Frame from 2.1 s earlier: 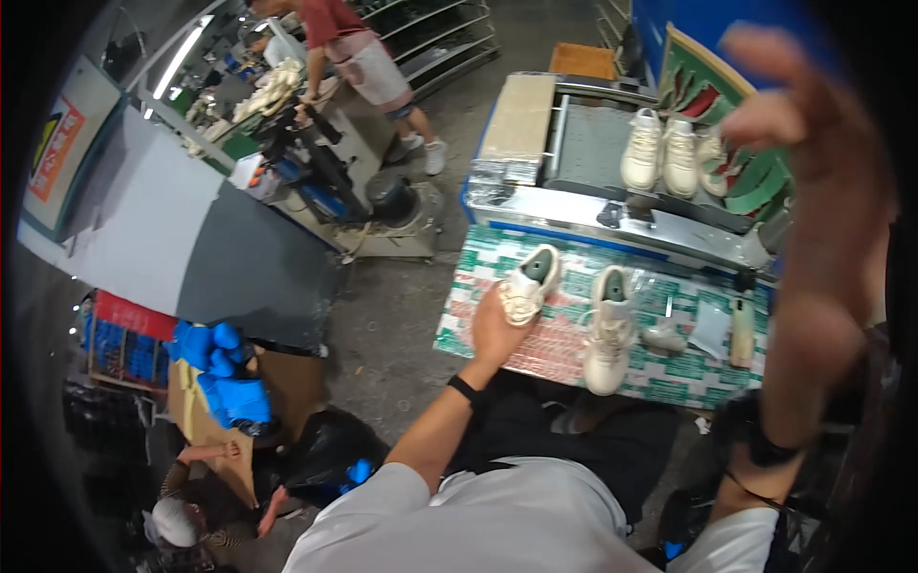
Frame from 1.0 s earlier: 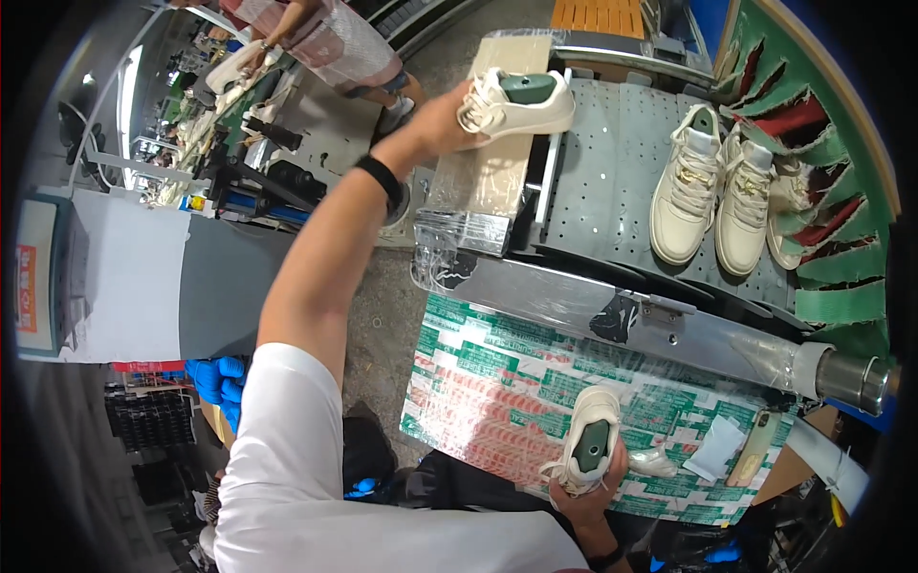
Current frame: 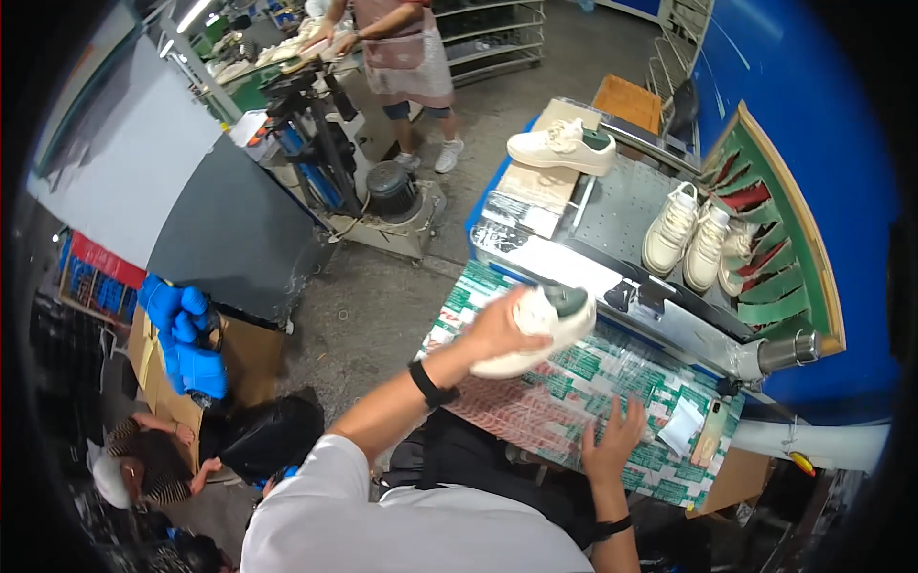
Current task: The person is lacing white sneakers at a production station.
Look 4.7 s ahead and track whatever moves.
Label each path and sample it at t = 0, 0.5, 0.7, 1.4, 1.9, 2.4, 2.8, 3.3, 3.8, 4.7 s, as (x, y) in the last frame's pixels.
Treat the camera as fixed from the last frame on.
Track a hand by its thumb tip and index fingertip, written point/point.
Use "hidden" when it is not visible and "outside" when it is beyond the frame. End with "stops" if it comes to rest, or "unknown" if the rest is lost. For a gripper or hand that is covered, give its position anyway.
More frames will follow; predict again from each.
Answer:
white sneaker with green last: (536, 329) (551, 175) stops
left hand: (552, 341)/(544, 298) (540, 201)/(541, 161) (490, 285)/(476, 246) (462, 330)/(443, 334) (463, 321)/(445, 330) (463, 321)/(444, 328) stops
right hand: (592, 427)/(615, 402) (608, 438)/(621, 418) (610, 437)/(624, 416) (611, 431)/(625, 411) stops

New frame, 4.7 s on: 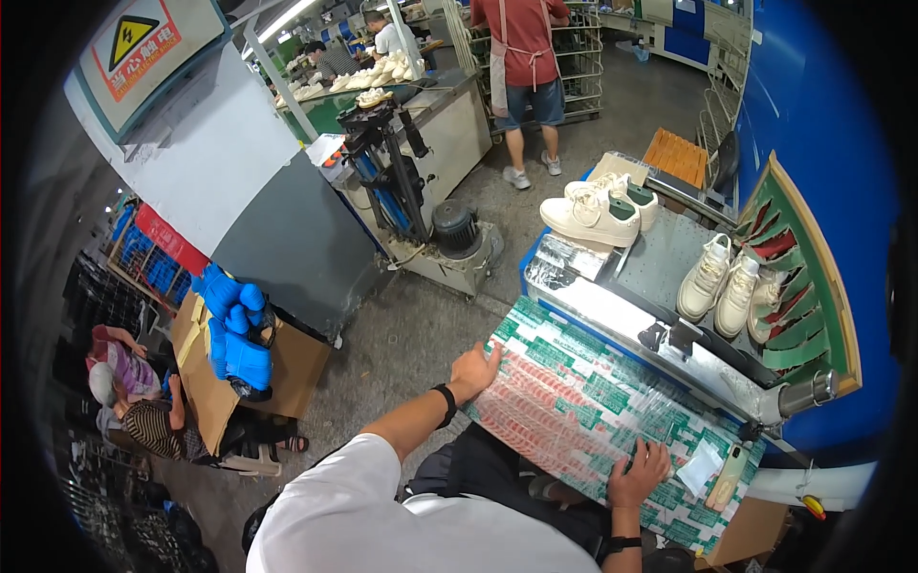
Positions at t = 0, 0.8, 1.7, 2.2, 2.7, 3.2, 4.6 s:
white sneaker with green last: (704, 276) (704, 276) (704, 276) (707, 280) (687, 271) (571, 393) (556, 399)
left hand: (499, 348)/(480, 352) (497, 345)/(478, 348) (633, 330)/(632, 287) (717, 296)/(698, 262) (683, 280)/(677, 257) (575, 417)/(568, 391) (591, 380)/(608, 354)
right hand: (626, 463)/(641, 444) (626, 460)/(641, 442) (633, 454)/(651, 438) (623, 465)/(636, 454) (627, 455)/(640, 443) (638, 443)/(672, 423) (544, 443)/(573, 399)

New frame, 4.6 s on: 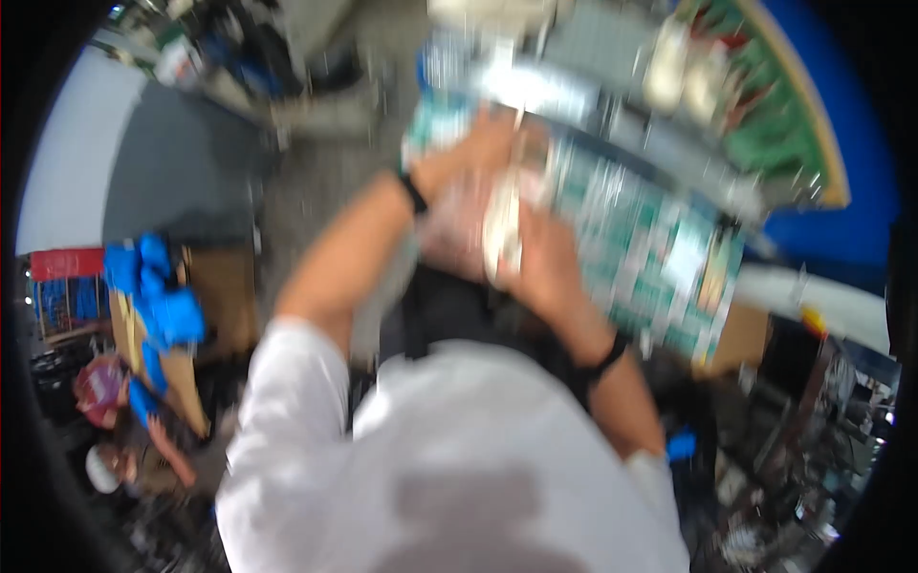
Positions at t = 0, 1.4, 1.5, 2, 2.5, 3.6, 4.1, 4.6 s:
white sneaker with green last: (509, 208) (516, 215) (522, 215) (526, 222) (528, 222) (524, 224) (526, 222) (475, 203)
lacing hook with white wrapped handle: hidden (590, 317) (556, 290) (547, 280) (551, 286) (538, 315) (510, 283) (592, 287)
left hand: (544, 179)/(557, 149) (539, 188)/(544, 148) (548, 188)/(555, 149) (553, 199)/(566, 161) (554, 195)/(566, 158) (552, 196)/(564, 157) (554, 202)/(567, 162) (476, 196)/(441, 162)
right hand: (511, 260)/(532, 199) (566, 316)/(594, 268) (543, 283)/(573, 231) (543, 281)/(568, 236) (540, 287)/(563, 238) (530, 314)/(554, 263) (502, 282)/(525, 235) (578, 285)/(608, 250)

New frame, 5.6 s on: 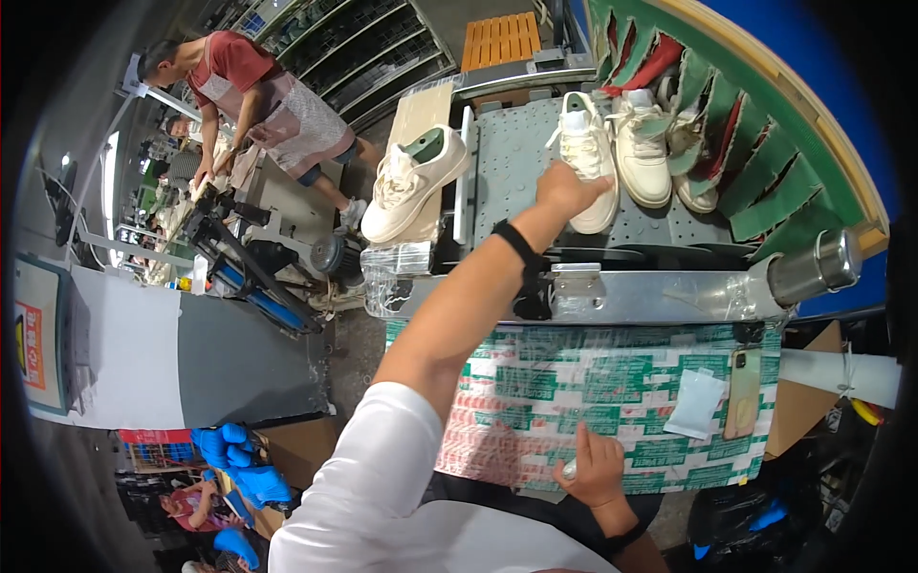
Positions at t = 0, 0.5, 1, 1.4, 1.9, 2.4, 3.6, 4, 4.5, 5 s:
white sneaker with green last: (585, 160) (514, 247) (478, 421) (465, 447) (471, 430) (475, 439) (479, 433) (461, 415) (440, 213) (426, 183)
lacing hook with white wrapped handle: (571, 467) (575, 464) (589, 449) (483, 477) (472, 503) (538, 517) (507, 502) (595, 442) (587, 450) (583, 455)
left hand: (604, 179)/(575, 169) (527, 260)/(504, 221) (492, 438)/(470, 414) (481, 401)/(483, 368) (484, 399)/(489, 366) (487, 401)/(482, 369) (486, 401)/(483, 369) (457, 417)/(448, 395) (448, 248)/(394, 186) (436, 211)/(400, 150)
right hand: (563, 462)/(579, 424) (570, 458)/(588, 422) (571, 446)/(596, 408) (482, 473)/(468, 434) (459, 510)/(447, 478) (525, 511)/(527, 472) (487, 503)/(485, 463) (584, 437)/(604, 400) (584, 442)/(604, 404) (578, 446)/(600, 408)

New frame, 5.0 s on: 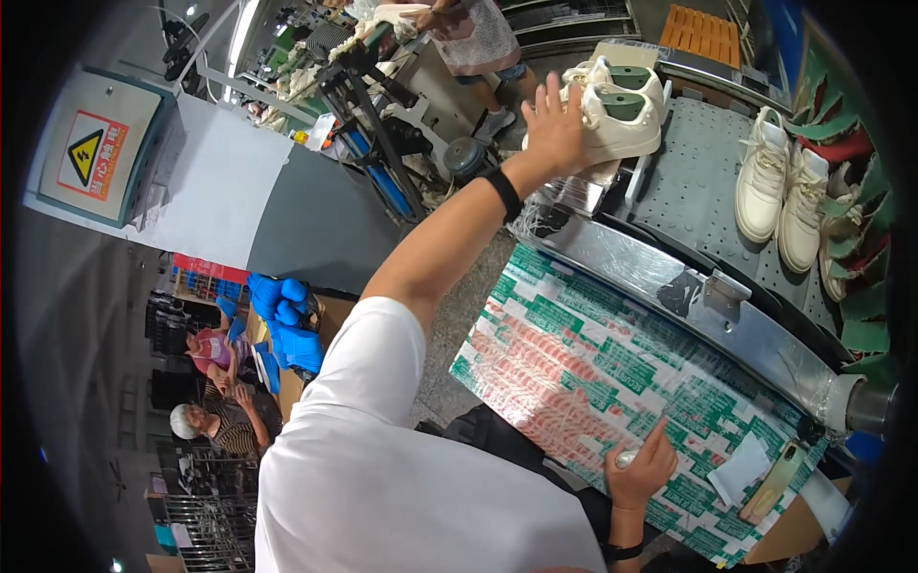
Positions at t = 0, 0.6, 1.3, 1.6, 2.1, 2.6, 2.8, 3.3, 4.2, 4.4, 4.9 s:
white sneaker with green last: (763, 175) (766, 176) (564, 364) (566, 391) (557, 396) (559, 391) (564, 396) stops
lacing hook with white wrapped handle: (627, 457) (622, 460) (631, 446) (641, 443) (546, 443) (543, 438) (570, 431) (561, 449) (596, 501) (572, 457) (550, 476)
left hand: (602, 157)/(589, 83) (784, 215)/(742, 160) (579, 394)/(554, 316) (562, 404)/(558, 371) (560, 356)/(570, 339) (597, 359)/(615, 321) (602, 361)/(620, 323) (595, 373)/(611, 327) stops
right hand: (626, 447)/(665, 421) (622, 449)/(660, 423) (630, 437)/(668, 411) (633, 433)/(673, 409) (541, 435)/(561, 397) (539, 431)/(560, 393) (540, 435)/(569, 399) (550, 441)/(579, 408) (583, 490)/(617, 462) (558, 457)/(588, 422) (546, 466)/(573, 433)

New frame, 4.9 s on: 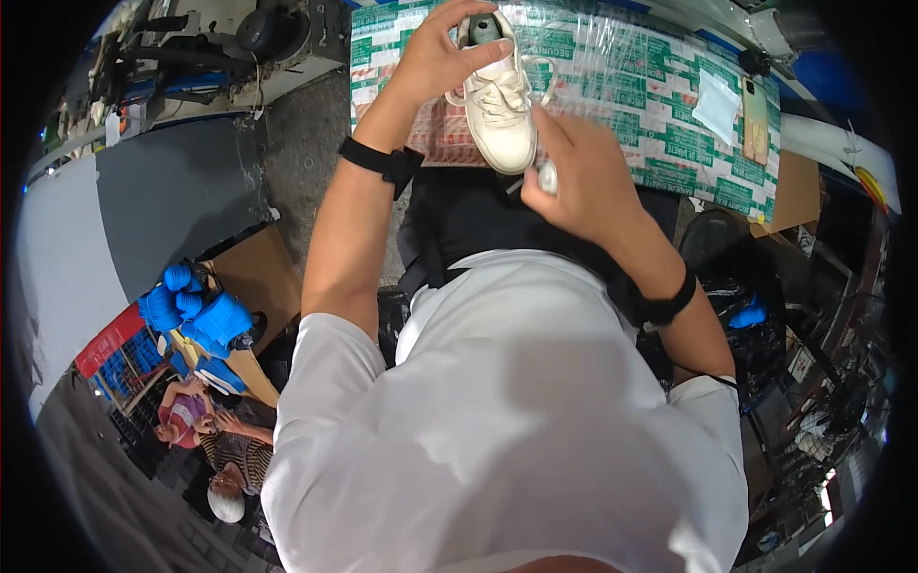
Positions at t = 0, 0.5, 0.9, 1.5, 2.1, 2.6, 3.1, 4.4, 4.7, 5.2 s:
white sneaker with green last: (496, 95) (496, 96) (497, 86) (490, 85) (429, 105) outside outside hidden hidden hidden
white sneaker with green last: outside outside outside outside outside outside outside (486, 82) stops
lacing hook with white wrapped handle: (548, 175) (534, 169) (500, 174) (482, 174) (608, 118) (597, 129) (596, 131) (614, 119) (536, 145) (495, 113)
left hand: (507, 51)/(496, 10) (512, 51)/(499, 12) (513, 53)/(498, 12) (512, 56)/(499, 13) (429, 84)/(410, 75) outside outside (461, 55)/(470, 71) outside (484, 46)/(485, 4)
right hand: (534, 170)/(538, 107) (519, 171)/(518, 106) (485, 172)/(485, 109) (473, 175)/(469, 118) (593, 114)/(616, 69) (589, 126)/(606, 76) (585, 128)/(603, 80) (594, 117)/(614, 79) (521, 145)/(529, 84) (470, 129)/(470, 72)

